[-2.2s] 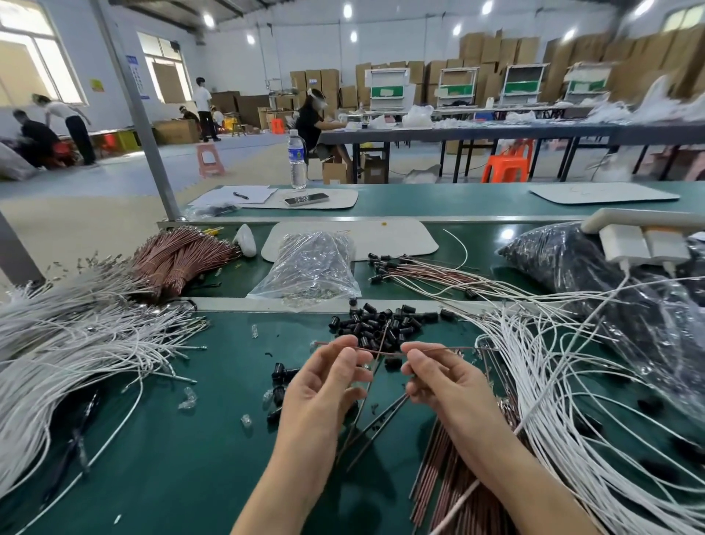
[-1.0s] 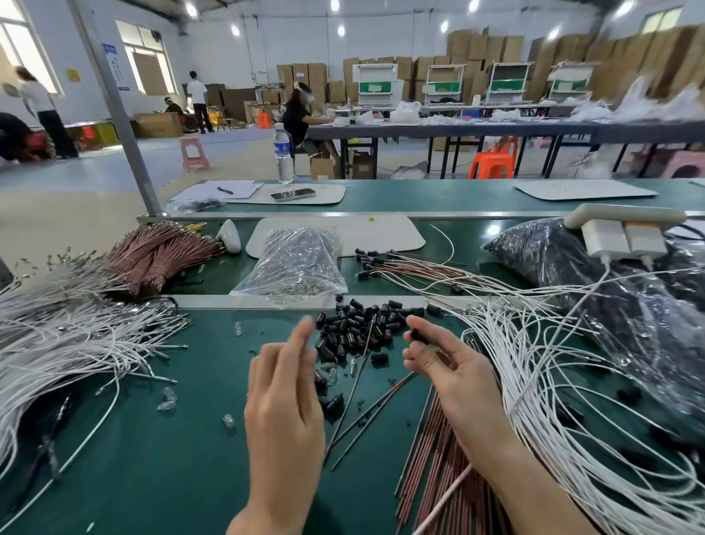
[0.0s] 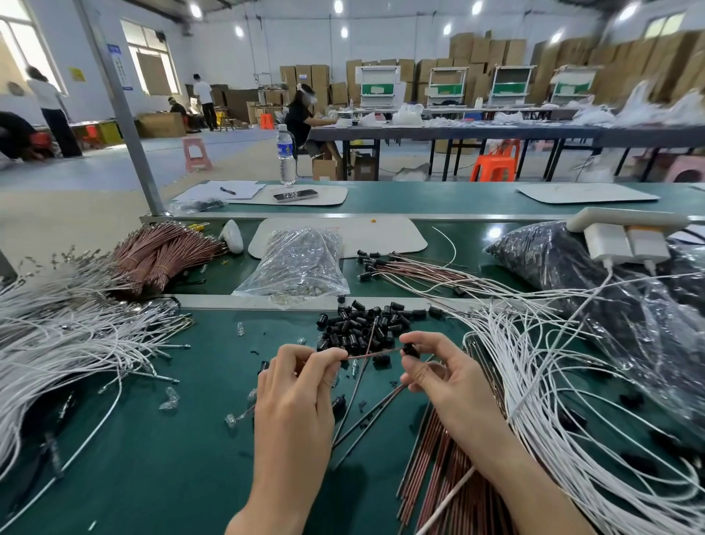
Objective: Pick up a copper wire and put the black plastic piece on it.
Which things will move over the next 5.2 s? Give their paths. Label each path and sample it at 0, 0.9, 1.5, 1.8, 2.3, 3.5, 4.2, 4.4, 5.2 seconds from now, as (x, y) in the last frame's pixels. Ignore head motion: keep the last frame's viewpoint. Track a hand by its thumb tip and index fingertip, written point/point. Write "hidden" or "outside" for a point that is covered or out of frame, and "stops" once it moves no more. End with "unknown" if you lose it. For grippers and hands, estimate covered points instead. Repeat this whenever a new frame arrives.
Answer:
copper-brown wire: (344, 359) (340, 367) (354, 376) (357, 375) (359, 371) (364, 368) (376, 369) (409, 358) (582, 355)
black plastic socket: (411, 351) (397, 365) (398, 376) (405, 368) (409, 352) (435, 345) (429, 352) hidden hidden
left hand: (331, 369)/(342, 353) (312, 400)/(330, 360) (343, 390)/(349, 372) (349, 384)/(354, 373) (358, 380)/(365, 368) (354, 380)/(355, 378) (358, 377)/(365, 373) (383, 391)/(390, 385) (511, 364)/(493, 367)
right hand: (401, 359)/(398, 341) (395, 372)/(391, 361) (402, 372)/(393, 373) (401, 359)/(401, 346) (410, 365)/(418, 315) (420, 350)/(406, 323) (431, 335)/(398, 321) (389, 355)/(357, 348) (596, 338)/(576, 333)

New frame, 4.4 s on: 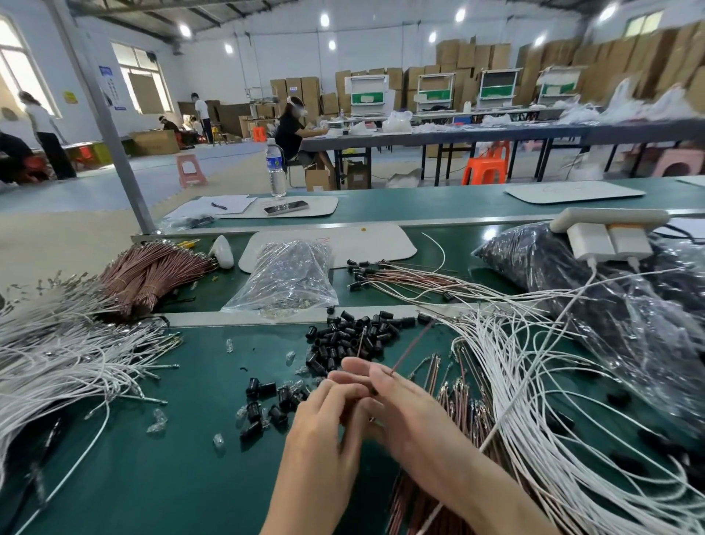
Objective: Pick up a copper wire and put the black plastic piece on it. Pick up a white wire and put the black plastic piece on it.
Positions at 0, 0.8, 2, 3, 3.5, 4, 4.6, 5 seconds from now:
copper-brown wire: (393, 368) (566, 358) (509, 352) (482, 329) (481, 326) (464, 338) (444, 329) (449, 323)
black plastic socket: hidden hidden (482, 348) (454, 337) (449, 337) (443, 353) (426, 360) (425, 357)
white wire: hidden hidden (296, 377) (328, 388) (332, 392) (331, 378) (325, 376) (324, 376)
left hand: (368, 403)/(375, 397) (499, 368)/(482, 372) (353, 380)/(350, 353) (364, 387)/(371, 374) (373, 385)/(379, 378) (358, 372)/(366, 372) (350, 369)/(357, 362) (348, 367)/(355, 368)
right hand: (373, 367)/(342, 361) (578, 340)/(558, 335) (491, 336)/(478, 328) (460, 337)/(446, 321) (455, 340)/(443, 317) (445, 347)/(436, 336) (426, 351)/(411, 346) (427, 351)/(414, 342)

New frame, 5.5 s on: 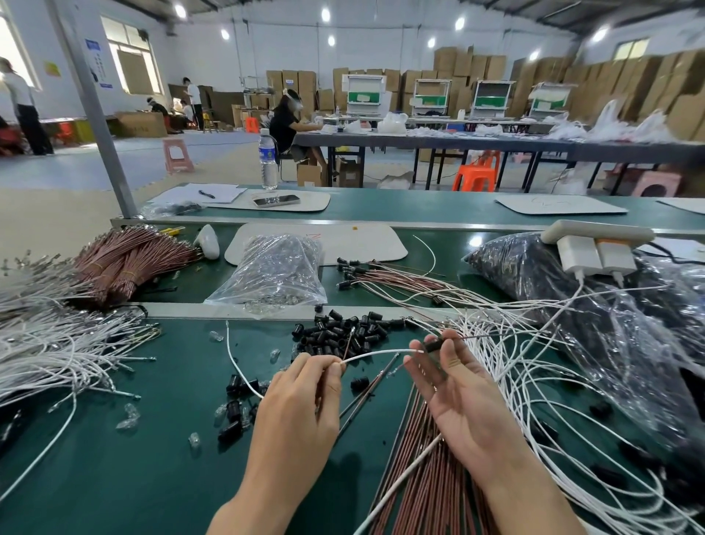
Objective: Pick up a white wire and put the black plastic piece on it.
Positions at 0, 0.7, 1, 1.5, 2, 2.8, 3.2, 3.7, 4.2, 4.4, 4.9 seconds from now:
copper-brown wire: (460, 339) (454, 344) (454, 347) (441, 356) (432, 367) (363, 324) (453, 358) (452, 358) (444, 360) (443, 361) (438, 348)
black plastic socket: (434, 345) (424, 346) (422, 348) (392, 363) (367, 375) (292, 340) (385, 365) (390, 362) (377, 376) (379, 375) (390, 365)
white wire: (314, 375) (317, 388) (316, 389) (321, 388) (316, 393) (374, 321) (458, 340) (457, 340) (449, 345) stops
left hand: (337, 369)/(345, 370) (346, 372)/(358, 386) (349, 373)/(363, 386) (356, 382)/(367, 374) (363, 383)/(369, 361) (283, 350)/(293, 336) (359, 383)/(363, 367) (352, 377)/(358, 383) (353, 375)/(364, 371) (362, 379)/(369, 375) (364, 379)/(368, 385)
right hand: (438, 345)/(431, 330) (432, 349)/(424, 331) (434, 347)/(416, 336) (405, 358)/(390, 350) (385, 363)/(376, 361) (495, 322)/(467, 329) (405, 348)/(387, 344) (412, 348)/(390, 344) (381, 364)/(373, 357) (381, 363)/(372, 355) (373, 375)/(377, 358)

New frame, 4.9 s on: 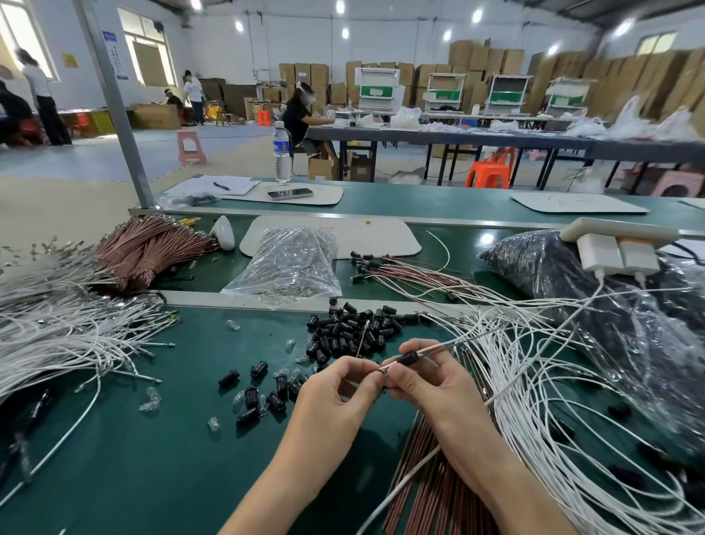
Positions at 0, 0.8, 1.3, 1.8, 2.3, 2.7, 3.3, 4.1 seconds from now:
copper-brown wire: (457, 343) (470, 344) (475, 347) (475, 349) (473, 350) (470, 347) (476, 346) (478, 348)
black plastic socket: (408, 359) (408, 359) (410, 358) (409, 360) (408, 362) (409, 359) (425, 346) (428, 345)
white wire: (468, 336) (465, 331) (466, 331) (466, 331) (464, 329) (461, 325) (464, 314) (467, 315)
left hand: (382, 371)/(385, 377) (377, 377)/(386, 384) (371, 370)/(389, 386) (373, 375)/(387, 389) (376, 379)/(384, 382) (378, 377)/(386, 385) (314, 354)/(314, 339) (327, 364)/(325, 361)
right hand: (392, 368)/(395, 350) (385, 371)/(396, 352) (388, 370)/(396, 352) (387, 371)/(393, 352) (385, 371)/(392, 351) (388, 372)/(390, 338) (404, 361)/(388, 359) (406, 357)/(393, 356)

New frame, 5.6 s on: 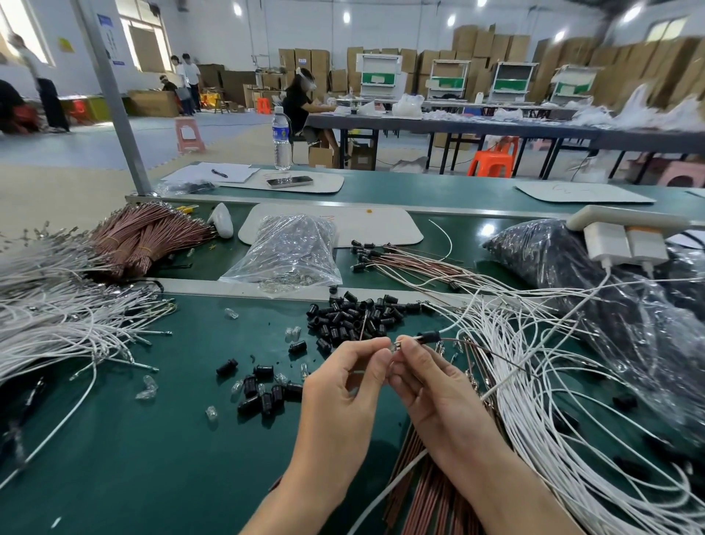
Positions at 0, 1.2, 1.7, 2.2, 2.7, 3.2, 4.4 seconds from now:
copper-brown wire: (474, 345) (467, 353) (464, 346) (464, 350) (463, 354) (461, 352) (457, 344)
black plastic socket: (430, 338) (424, 343) (413, 338) (400, 348) (394, 350) (391, 350) (369, 362)
white wire: (468, 309) (462, 320) (459, 313) (458, 320) (458, 325) (456, 324) (452, 323)
left hand: (386, 354)/(393, 339) (385, 359)/(390, 338) (388, 360)/(390, 345) (386, 361)/(390, 348) (382, 362)/(388, 342) (383, 362)/(388, 353) (392, 359)/(389, 344)
right hand: (401, 348)/(391, 345) (396, 349)/(379, 345) (420, 330)/(389, 330) (408, 336)/(382, 343) (407, 335)/(382, 343) (401, 339)/(383, 342) (394, 347)/(386, 346)

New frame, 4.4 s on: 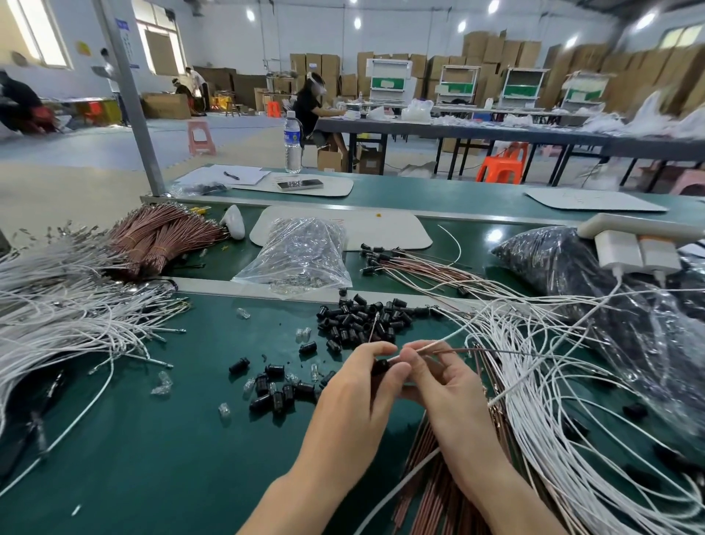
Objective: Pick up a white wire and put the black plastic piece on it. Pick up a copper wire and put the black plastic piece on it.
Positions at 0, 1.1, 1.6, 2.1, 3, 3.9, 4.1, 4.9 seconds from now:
copper-brown wire: (468, 350) (453, 360) (455, 363) (373, 329) (449, 259) stops
black plastic socket: (380, 365) (360, 362) (360, 363) (376, 312) (397, 239) stops
white wire: (463, 329) (454, 356) (456, 352) (379, 329) (463, 261) stops
copper-brown wire: (373, 328) (373, 328) (373, 328) (373, 328) (373, 328) (332, 333) (305, 327) (324, 332)
black plastic socket: hidden hidden hidden (383, 370) (383, 370) (383, 370) (384, 368) (432, 330)
left hand: (403, 362)/(400, 348) (375, 353)/(371, 383) (375, 352)/(373, 383) (298, 305)/(312, 329) (362, 293)/(358, 295) (284, 320)/(298, 332) (290, 321)/(307, 330) (323, 333)/(333, 333)
right hand: (406, 351)/(398, 349) (410, 356)/(397, 364) (392, 361)/(389, 356) (437, 342)/(427, 327) (483, 308)/(486, 288) (388, 357)/(378, 334) (379, 359)/(376, 351) (443, 330)/(429, 323)

